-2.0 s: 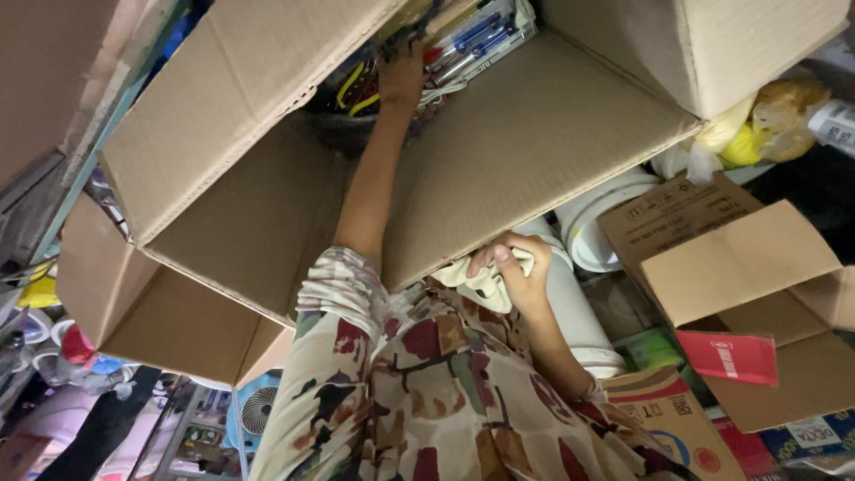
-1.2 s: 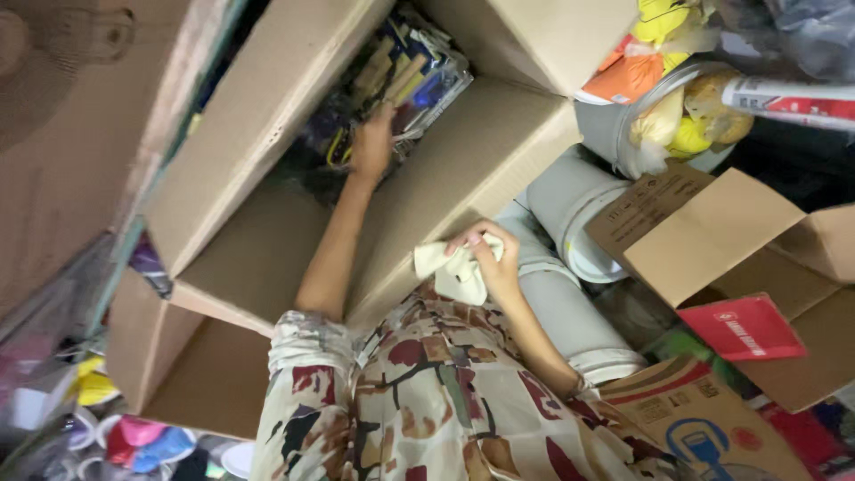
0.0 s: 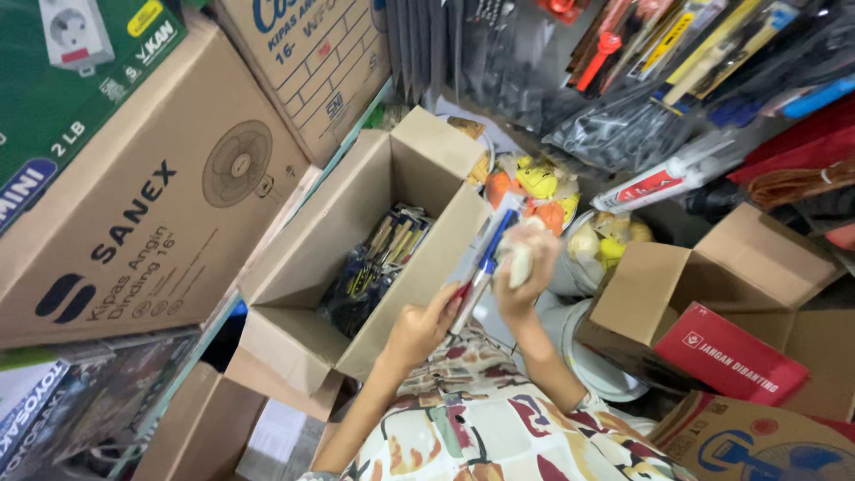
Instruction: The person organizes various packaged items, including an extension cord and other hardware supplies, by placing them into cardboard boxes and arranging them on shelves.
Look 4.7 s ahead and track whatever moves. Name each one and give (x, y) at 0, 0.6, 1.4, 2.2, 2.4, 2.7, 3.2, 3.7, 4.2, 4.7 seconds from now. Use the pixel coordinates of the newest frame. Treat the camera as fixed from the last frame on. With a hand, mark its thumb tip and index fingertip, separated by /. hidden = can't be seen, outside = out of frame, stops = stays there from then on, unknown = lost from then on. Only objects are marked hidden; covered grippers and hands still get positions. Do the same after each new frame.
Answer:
cream cleaning cloth: (524, 254) (596, 271) (567, 271) (558, 282) (522, 300) (528, 289) (616, 247) (629, 221) (583, 216) (493, 238)
packaged blue and silver tool: (484, 265) (542, 289) (627, 279) (502, 233) (452, 193) (478, 183) (565, 188) (576, 217) (556, 193) (457, 138)
left hand: (456, 304)/(457, 285) (503, 309)/(509, 293) (585, 289)/(588, 273) (509, 204)/(507, 203) (434, 168)/(442, 149) (442, 158)/(452, 132) (460, 191)/(451, 163) (565, 234)/(569, 204) (556, 206)/(545, 185) (471, 159)/(451, 141)
right hand: (507, 255)/(514, 238) (599, 244)/(600, 239) (653, 280)/(651, 262) (546, 283)/(546, 268) (523, 285)/(530, 277) (543, 277)/(547, 257) (678, 208)/(663, 219) (638, 185)/(636, 199) (556, 211)/(583, 189) (492, 238)/(504, 214)

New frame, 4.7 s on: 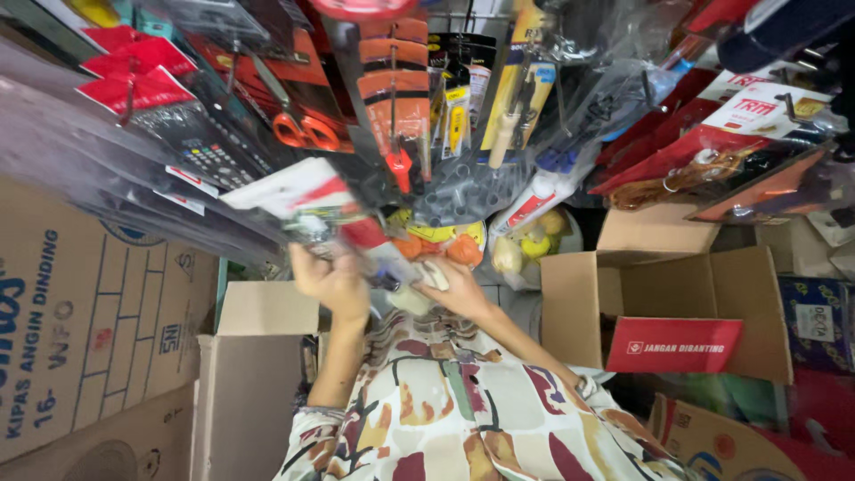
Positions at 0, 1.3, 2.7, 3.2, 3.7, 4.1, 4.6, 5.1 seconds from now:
cream cleaning cloth: (419, 289) (500, 162) (422, 166) (416, 150) (395, 113) (394, 110) (434, 216) (445, 322)
packaged blue and silver tool: (334, 224) (448, 102) (382, 104) (373, 91) outside outside (370, 41) hidden
left hand: (352, 247)/(330, 229) (447, 156)/(420, 129) (381, 128)/(369, 110) (376, 109)/(373, 96) (374, 36)/(365, 33) (367, 24)/(353, 19) (386, 172)/(374, 145) (388, 338)/(381, 314)
right hand: (418, 289)/(422, 261) (497, 129)/(517, 76) (409, 135)/(401, 82) (401, 112)/(392, 59) (381, 65)/outside (380, 61)/outside (433, 173)/(436, 135) (439, 283)/(435, 263)

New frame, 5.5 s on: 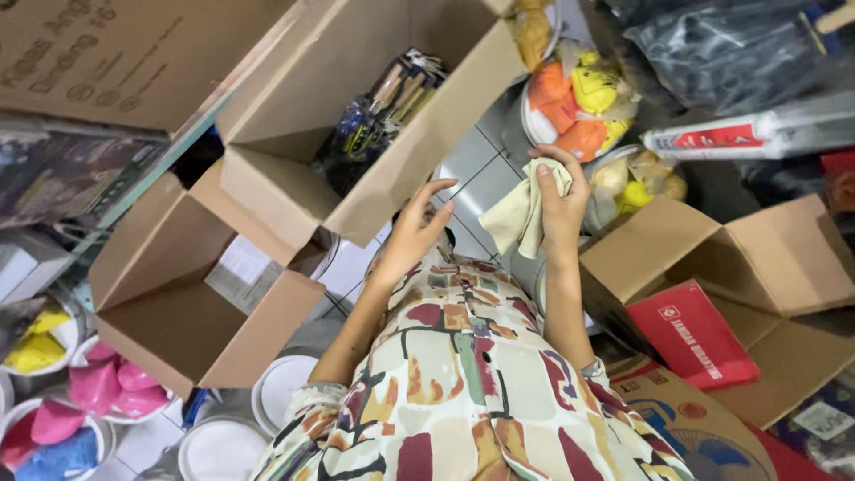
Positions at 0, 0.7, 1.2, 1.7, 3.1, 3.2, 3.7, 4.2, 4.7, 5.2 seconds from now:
cream cleaning cloth: (524, 208) (393, 172) (389, 145) (392, 143) (496, 229) (524, 259) (499, 313) (507, 370) (522, 371) (501, 376)
bundled white cable: hidden (391, 113) (391, 113) (397, 121) (467, 266) (475, 284) (506, 315) (499, 371) (508, 393) (506, 364)
left hand: (453, 208)/(453, 185) (366, 152)/(357, 138) (386, 130)/(382, 105) (383, 122)/(386, 122) (444, 287)/(453, 266) (446, 301)/(445, 288) (480, 329)/(487, 311) (501, 373)/(520, 352) (526, 388)/(534, 380) (505, 344)/(506, 339)
right hand: (540, 167)/(541, 150) (395, 137)/(392, 130) (400, 125)/(396, 124) (404, 124)/(401, 124) (532, 241)/(525, 225) (582, 288)/(570, 250) (529, 325)/(532, 294) (518, 365)/(520, 349) (537, 370)/(525, 350) (516, 376)/(529, 348)

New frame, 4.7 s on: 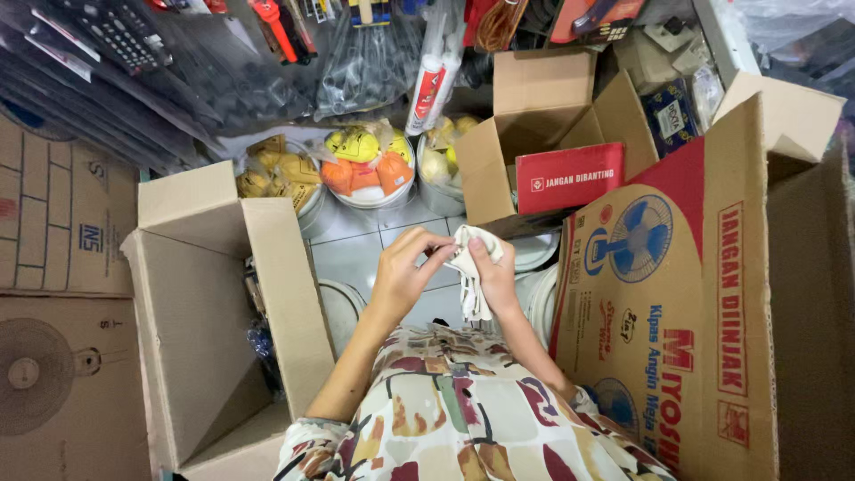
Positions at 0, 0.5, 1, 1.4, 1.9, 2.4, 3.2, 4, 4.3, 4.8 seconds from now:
cream cleaning cloth: (474, 254) (455, 272) (440, 290) (470, 260) (480, 246) (467, 254) (625, 45) outside outside outside
bundled white cable: (468, 274) (417, 258) (412, 256) (438, 244) (389, 229) (452, 223) outside outside outside outside
left hand: (451, 253)/(447, 242) (403, 250)/(398, 247) (396, 244)/(391, 241) (414, 244)/(398, 223) (378, 231)/(347, 229) (432, 214)/(410, 213) (646, 41)/outside outside outside outside
right hand: (475, 239)/(461, 242) (455, 258)/(448, 235) (421, 276)/(421, 267) (461, 232)/(459, 236) (498, 218)/(485, 206) (443, 252)/(443, 224) (628, 28)/(626, 8) outside outside outside

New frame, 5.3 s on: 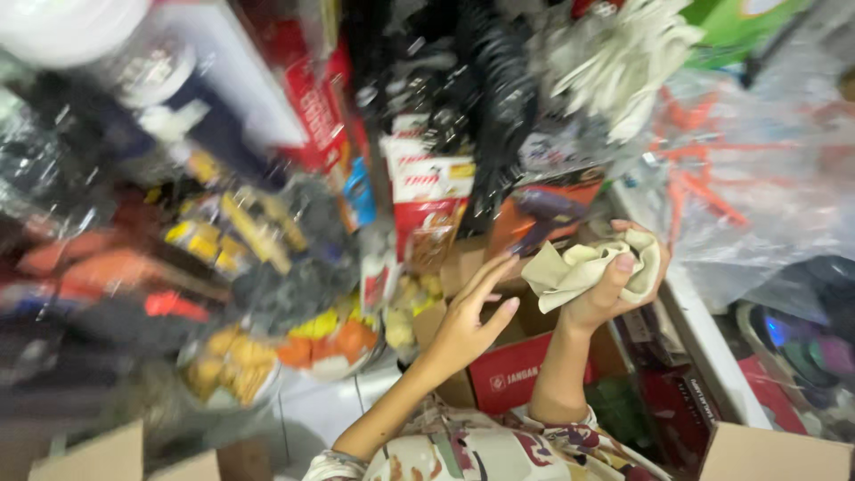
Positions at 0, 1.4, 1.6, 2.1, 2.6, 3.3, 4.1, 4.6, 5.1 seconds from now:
cream cleaning cloth: (588, 267) outside (147, 467) (114, 463) (122, 456) (173, 408) (233, 444) (379, 444) (435, 460)
bundled white cable: hidden (168, 405) (168, 405) (168, 405) (182, 395) outside outside outside outside
left hand: (516, 305)/(513, 258) outside (177, 471)/(177, 469) (224, 415)/(218, 389) (238, 400)/(227, 384) (106, 436)/(112, 433) outside outside outside
right hand: (627, 256)/(627, 237) (103, 474)/(115, 455) (138, 455)/(139, 445) (105, 459)/(125, 443) (111, 453)/(135, 437) (182, 367)/(169, 362) (223, 413)/(227, 428) (420, 424)/(395, 399) (471, 421)/(438, 431)

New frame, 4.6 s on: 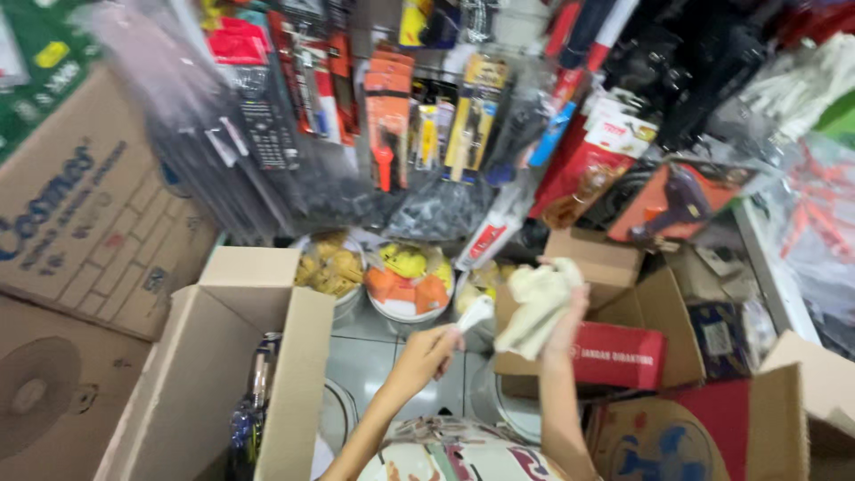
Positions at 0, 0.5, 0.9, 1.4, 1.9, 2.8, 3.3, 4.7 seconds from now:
cream cleaning cloth: (537, 305) (580, 335) (522, 312) (577, 325) (566, 312) (759, 115) (821, 49) (617, 297)
bundled white cable: (470, 318) (576, 347) (552, 308) (536, 303) (637, 288) outside outside hidden
left hand: (455, 335)/(460, 353) (540, 364)/(531, 381) (513, 331)/(512, 352) (500, 333)/(494, 354) (574, 308)/(558, 334) (676, 175)/(671, 173) (813, 65)/(822, 9) (591, 282)/(602, 274)
right hand: (584, 284)/(554, 267) (621, 302)/(584, 309) (535, 318)/(528, 300) (618, 308)/(609, 301) (584, 309)/(577, 291) (809, 76)/(814, 64) (828, 13)/(825, 8) (633, 281)/(631, 267)

